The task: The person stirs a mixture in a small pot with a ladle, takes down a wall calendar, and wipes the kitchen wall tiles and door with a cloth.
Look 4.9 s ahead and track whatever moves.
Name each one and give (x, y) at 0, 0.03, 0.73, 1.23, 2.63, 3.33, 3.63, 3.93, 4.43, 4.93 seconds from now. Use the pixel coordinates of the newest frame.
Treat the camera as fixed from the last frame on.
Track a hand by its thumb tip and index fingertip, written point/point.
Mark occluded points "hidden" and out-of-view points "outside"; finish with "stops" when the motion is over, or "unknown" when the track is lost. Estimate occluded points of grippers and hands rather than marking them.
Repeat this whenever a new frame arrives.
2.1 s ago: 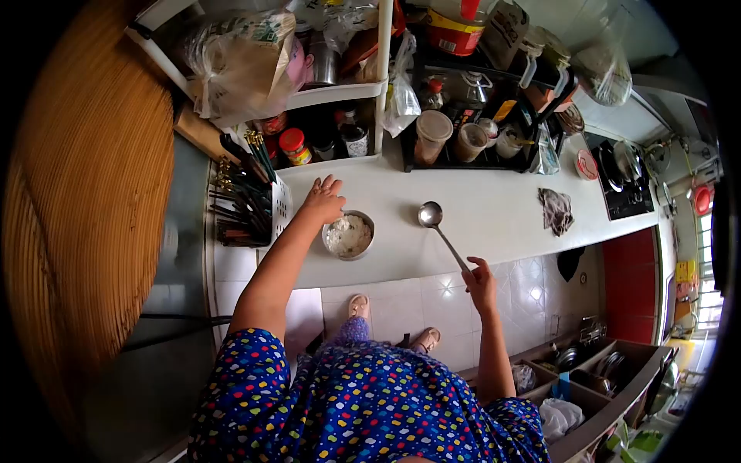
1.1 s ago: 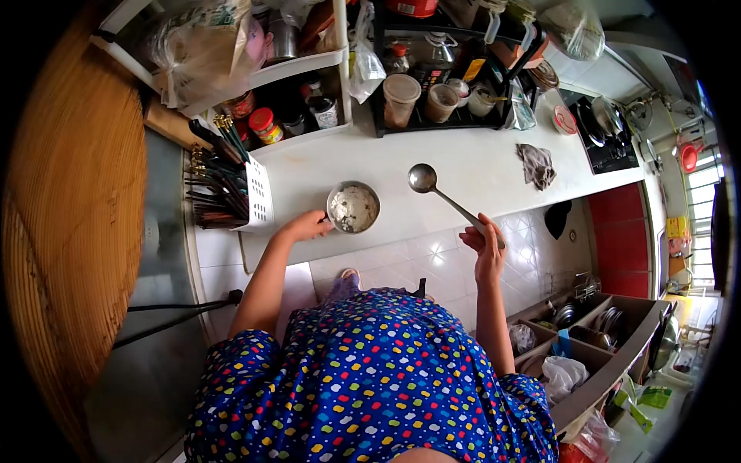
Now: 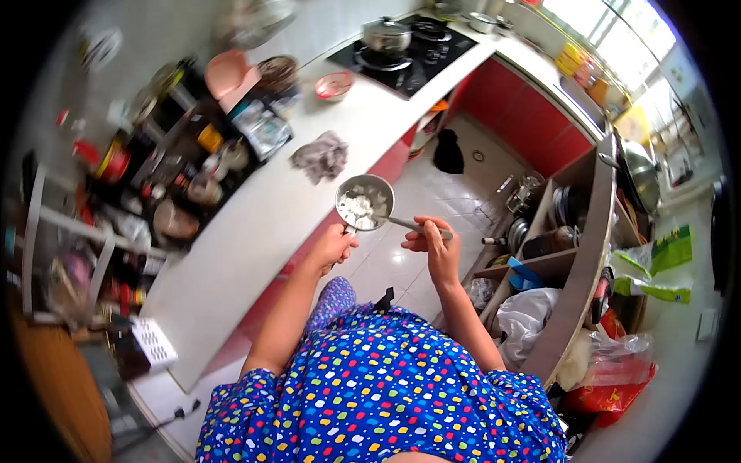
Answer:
small steel pot with black handle: (365, 203) (371, 198) (483, 111) (511, 81) (551, 81) stops
long-handled steel ladle: (402, 222) (410, 218) (502, 96) (531, 77) (565, 78) (563, 78) (565, 77) (564, 70) (561, 76) (559, 75)
left hand: (352, 235)/(352, 238) (358, 230)/(358, 233) (468, 116)/(468, 122) (501, 81)/(501, 86) (546, 81)/(546, 82) stops
right hand: (428, 221)/(414, 221) (437, 216)/(422, 216) (506, 121)/(504, 109) (544, 85)/(537, 85) (574, 84)/(570, 84) (568, 83)/(566, 83) (573, 83)/(570, 84) (566, 76)/(567, 74) (569, 81)/(566, 82) (561, 78)/(560, 78)

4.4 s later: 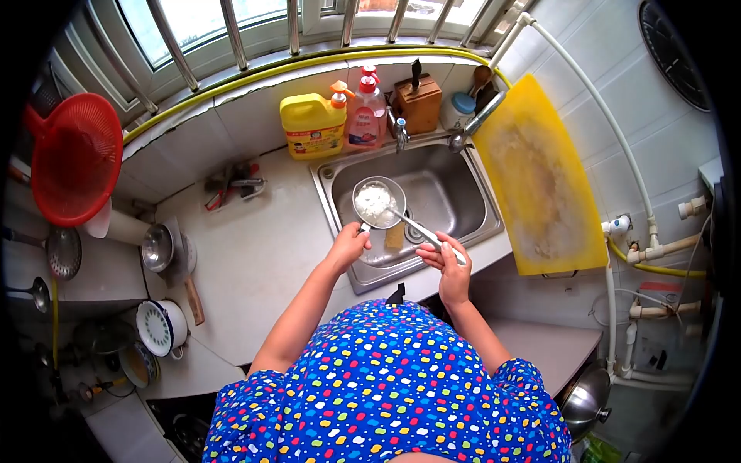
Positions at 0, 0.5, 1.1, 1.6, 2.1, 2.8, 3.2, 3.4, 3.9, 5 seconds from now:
right hand: (447, 242)/(435, 233) (424, 257)/(419, 246) (434, 257)/(431, 246) (448, 242)/(437, 233) (433, 253)/(426, 244) (441, 257)/(437, 246) (439, 245)/(430, 236) (452, 248)/(444, 234) (435, 249)/(429, 238) (451, 253)/(439, 244)

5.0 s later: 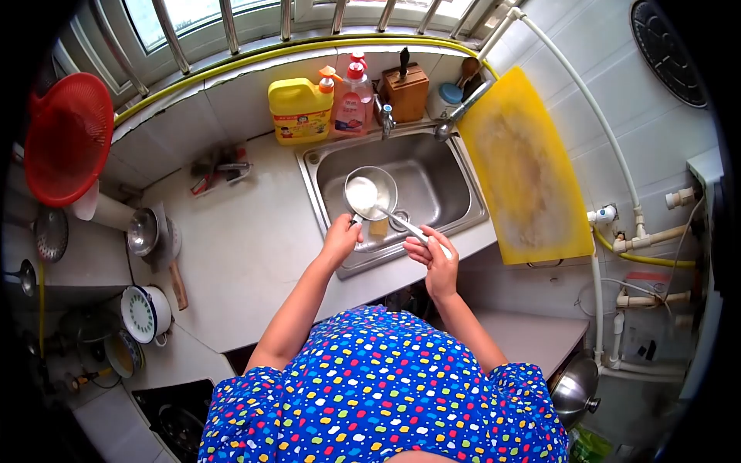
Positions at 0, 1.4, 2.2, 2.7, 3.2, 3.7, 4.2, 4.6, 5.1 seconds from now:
long-handled steel ladle: (401, 221) (417, 215) (415, 205) (410, 237) (418, 205) (408, 232) (410, 216) (407, 234) (415, 212)
right hand: (434, 235)/(422, 227) (441, 261)/(439, 248) (448, 252)/(444, 235) (442, 248)/(431, 237) (448, 257)/(444, 241) (439, 248)/(428, 237) (433, 259)/(429, 247) (441, 246)/(429, 236) (437, 262)/(435, 249)

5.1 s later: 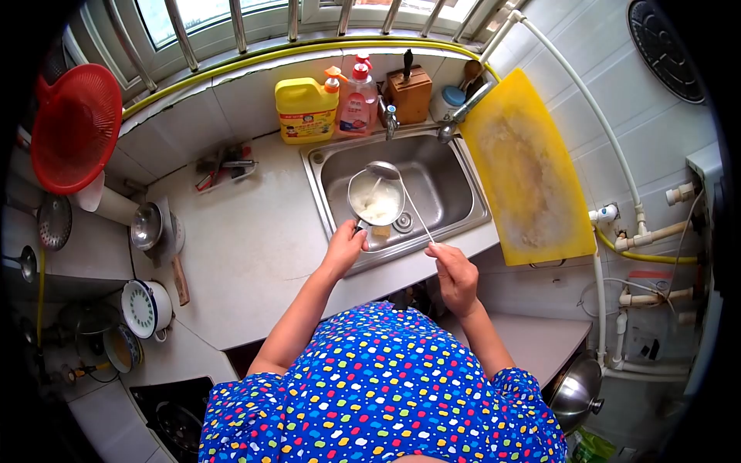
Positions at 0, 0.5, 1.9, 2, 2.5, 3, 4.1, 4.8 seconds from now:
long-handled steel ladle: (413, 207) (409, 232) (413, 212) (408, 215) (411, 228) (407, 220) (404, 234) (405, 222)
right hand: (437, 259)/(434, 245) (444, 251)/(433, 239) (438, 259)/(436, 245) (430, 260)/(427, 247) (445, 251)/(434, 240) (428, 258)/(424, 246) stops

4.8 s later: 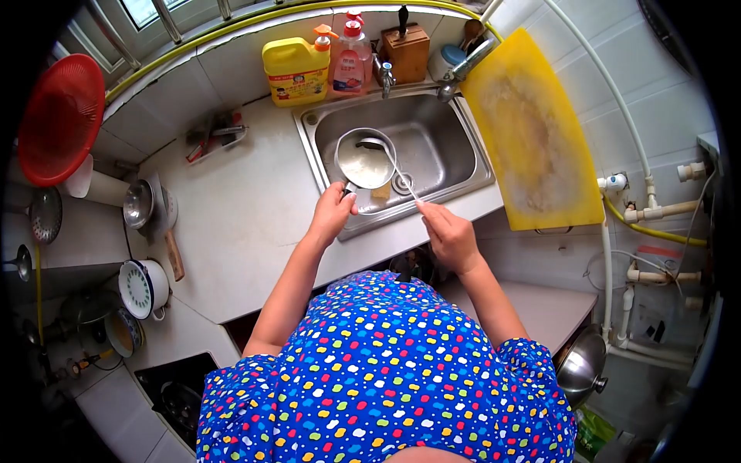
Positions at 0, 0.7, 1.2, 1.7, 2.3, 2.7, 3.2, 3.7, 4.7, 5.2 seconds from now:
small steel pot with black handle: (365, 159) (364, 161) (370, 161) (382, 171) (375, 179) (373, 179) (370, 164) (364, 167) (360, 167) (369, 172)
long-handled steel ladle: (403, 178) (413, 168) (392, 183) (400, 197) (413, 194) (413, 197) (404, 172) (403, 190) (399, 179) (398, 180)
left hand: (352, 195)/(353, 194) (352, 197)/(352, 192) (356, 199)/(358, 197) (364, 206)/(366, 202) (359, 212)/(359, 210) (358, 214)/(359, 212) (357, 199)/(359, 199) (351, 204)/(352, 204) stops
right hand: (427, 216)/(421, 199) (449, 212)/(443, 196) (415, 223)/(406, 206) (422, 229)/(416, 216) (429, 216)/(422, 204) (438, 195)/(425, 194) (430, 213)/(418, 201) (434, 206)/(422, 194) (433, 201)/(421, 188) (431, 215)/(412, 203)

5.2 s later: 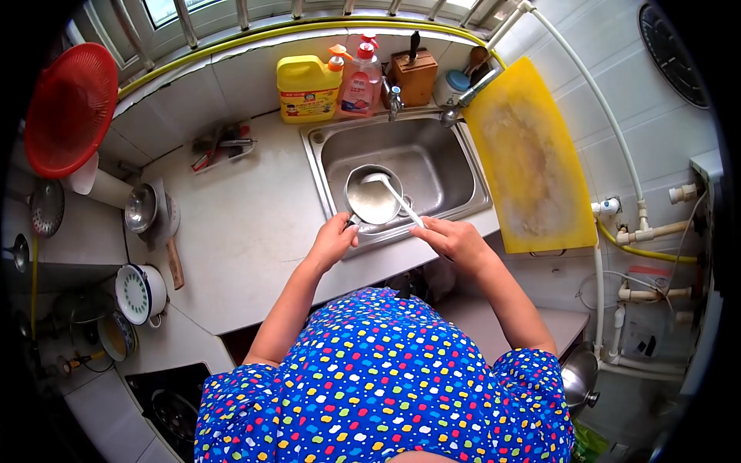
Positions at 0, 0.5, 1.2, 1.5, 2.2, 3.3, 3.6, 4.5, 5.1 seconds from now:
small steel pot with black handle: (374, 194) (381, 212) (374, 192) (375, 195) (370, 186) (359, 177) (359, 178) (296, 229) (255, 407)
long-handled steel ladle: (403, 204) (419, 217) (407, 200) (416, 213) (413, 188) (386, 203) (386, 209) (336, 239) (256, 422)
left hand: (355, 227)/(357, 224) (358, 242)/(360, 240) (356, 224)/(355, 223) (356, 227)/(356, 227) (353, 221)/(356, 215) (345, 213)/(345, 205) (343, 214)/(344, 206) (300, 272)/(302, 263) (287, 424)/(289, 418)
right hand: (433, 239)/(416, 226) (445, 213)/(434, 214) (437, 231)/(423, 222) (434, 229)/(426, 222) (438, 234)/(433, 222) (406, 233)/(399, 221) (415, 221)/(406, 212) (370, 243)/(359, 237) (279, 408)/(269, 421)

